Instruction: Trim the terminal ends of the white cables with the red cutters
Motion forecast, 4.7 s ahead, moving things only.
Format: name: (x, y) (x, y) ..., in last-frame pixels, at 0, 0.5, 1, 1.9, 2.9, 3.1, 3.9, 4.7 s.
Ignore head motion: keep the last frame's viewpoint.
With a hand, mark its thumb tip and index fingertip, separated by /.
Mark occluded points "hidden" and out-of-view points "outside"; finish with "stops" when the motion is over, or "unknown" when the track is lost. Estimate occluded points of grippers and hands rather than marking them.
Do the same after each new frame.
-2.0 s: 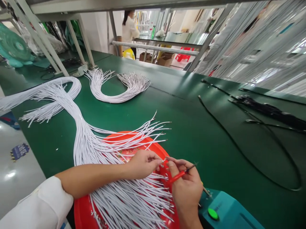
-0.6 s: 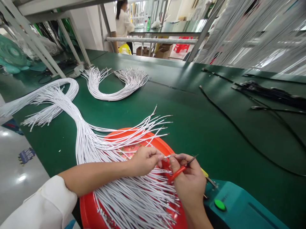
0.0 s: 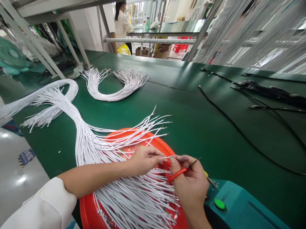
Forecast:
red-handled cutters: (181, 172) (166, 175) (166, 178) (179, 169) (186, 173) (187, 175) (181, 168) (190, 171)
white cable: (165, 158) (163, 153) (163, 156) (164, 162) (166, 162) (154, 142) (151, 132) hidden
left hand: (168, 160)/(164, 160) (168, 156)/(163, 156) (168, 158)/(163, 158) (160, 162)/(164, 166) (165, 161)/(165, 162) (157, 145)/(158, 148) (154, 142)/(156, 135) (159, 154)/(162, 153)
right hand: (172, 158)/(177, 159) (156, 165)/(156, 163) (157, 165)/(156, 164) (175, 170)/(168, 164) (169, 161)/(178, 159) (170, 161)/(178, 159) (172, 159)/(175, 158) (181, 156)/(187, 158)

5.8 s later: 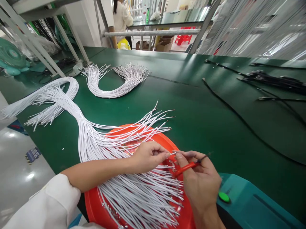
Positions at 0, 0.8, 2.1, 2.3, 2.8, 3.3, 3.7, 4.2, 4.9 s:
red-handled cutters: (188, 167) (183, 167) (187, 165) (186, 165) (174, 171) (170, 172) (170, 172) (182, 167) (177, 172)
white cable: (170, 154) (167, 154) (169, 154) (168, 154) (166, 148) (167, 152) (166, 151) (167, 152) (166, 163)
left hand: (169, 155)/(168, 158) (166, 155)/(165, 158) (165, 154)/(167, 159) (166, 155)/(166, 162) (165, 149)/(167, 152) (165, 154)/(169, 158) (162, 151)/(167, 156) (164, 151)/(165, 156) (164, 162)/(164, 165)
right hand: (177, 152)/(183, 154) (172, 154)/(180, 155) (176, 152)/(183, 153) (175, 151)/(182, 153) (163, 159)/(167, 162) (160, 161)/(161, 162) (159, 161)/(158, 159) (174, 155)/(177, 152) (172, 165)/(172, 167)

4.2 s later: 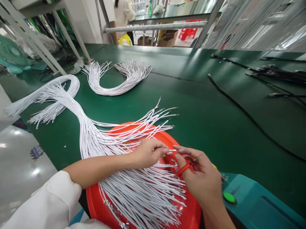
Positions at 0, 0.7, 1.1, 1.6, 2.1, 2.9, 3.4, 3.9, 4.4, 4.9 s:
red-handled cutters: (185, 167) (180, 171) (193, 172) (190, 170) (186, 164) (208, 165) (206, 165) (207, 165) (186, 163) (188, 166)
white cable: (169, 150) (169, 162) (172, 165) (164, 152) (149, 119) hidden hidden hidden hidden hidden
white cable: hidden hidden hidden hidden hidden (166, 162) (168, 161) (170, 157) (170, 155) (166, 147)
left hand: (166, 150)/(168, 155) (167, 161)/(167, 163) (172, 162)/(172, 166) (166, 147)/(166, 148) (150, 118)/(149, 116) (166, 165)/(163, 160) (166, 161)/(165, 160) (168, 160)/(166, 158) (169, 158)/(167, 156) (166, 151)/(166, 150)
right hand: (177, 154)/(180, 151) (174, 164)/(175, 165) (172, 164)/(182, 162) (171, 158)/(182, 156) (175, 149)/(181, 152) (194, 149)/(201, 152) (193, 149)/(200, 151) (193, 150)/(200, 152) (178, 153)/(181, 153) (179, 154)/(183, 153)

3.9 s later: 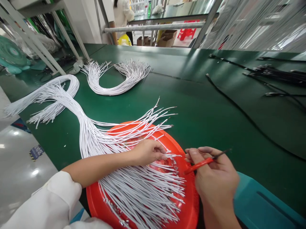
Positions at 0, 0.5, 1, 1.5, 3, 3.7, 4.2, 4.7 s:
red-handled cutters: (205, 163) (184, 161) (186, 163) (191, 163) (192, 163) (173, 167) (170, 168) (171, 169)
white cable: (169, 155) (169, 153) (165, 146) (170, 151) (171, 152) (168, 147) (168, 150) (168, 151)
left hand: (167, 159)/(165, 156) (168, 156)/(166, 154) (165, 150)/(165, 149) (171, 157)/(165, 154) (168, 153)/(170, 158) (165, 149)/(168, 151) (166, 152)/(170, 156) (166, 152)/(168, 157)
right hand: (191, 148)/(198, 150) (176, 152)/(180, 151) (177, 152)/(182, 151) (180, 151)/(186, 150) (180, 150)/(188, 150) (165, 157)/(167, 161) stops

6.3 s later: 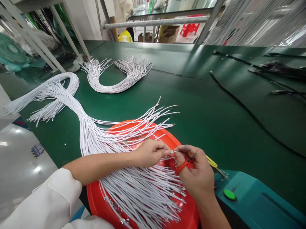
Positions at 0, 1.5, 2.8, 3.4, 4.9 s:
red-handled cutters: (183, 165) (183, 162) (193, 164) (195, 165) (197, 159)
left hand: (169, 152)/(170, 158) (171, 153)/(167, 159) (171, 153)/(169, 159) (171, 153)/(169, 158) (166, 165)/(161, 160)
right hand: (176, 152)/(179, 148) (175, 151)/(179, 148) (180, 149)/(187, 149) (180, 151)/(188, 151) (190, 145)/(197, 147)

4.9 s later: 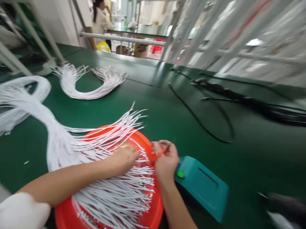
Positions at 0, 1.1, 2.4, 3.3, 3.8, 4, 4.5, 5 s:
red-handled cutters: (160, 153) (157, 157) (155, 158) (154, 157) (155, 157) (149, 163) (144, 164) (144, 164)
white cable: (140, 153) (143, 145) (142, 150) (142, 148) (142, 146) (140, 144) (142, 147) (142, 148)
left hand: (139, 163)/(136, 160) (141, 146)/(144, 148) (140, 150)/(141, 154) (141, 150)/(141, 152) (142, 147)/(141, 148) (142, 145)/(140, 145) (144, 149)/(142, 149) (143, 150)/(142, 150)
right hand: (155, 142)/(160, 143) (149, 146)/(155, 146) (149, 149)/(153, 149) (146, 147)/(152, 147) (147, 147)/(153, 148) (138, 154)/(143, 154) (138, 154)/(139, 156) (139, 155)/(139, 157)

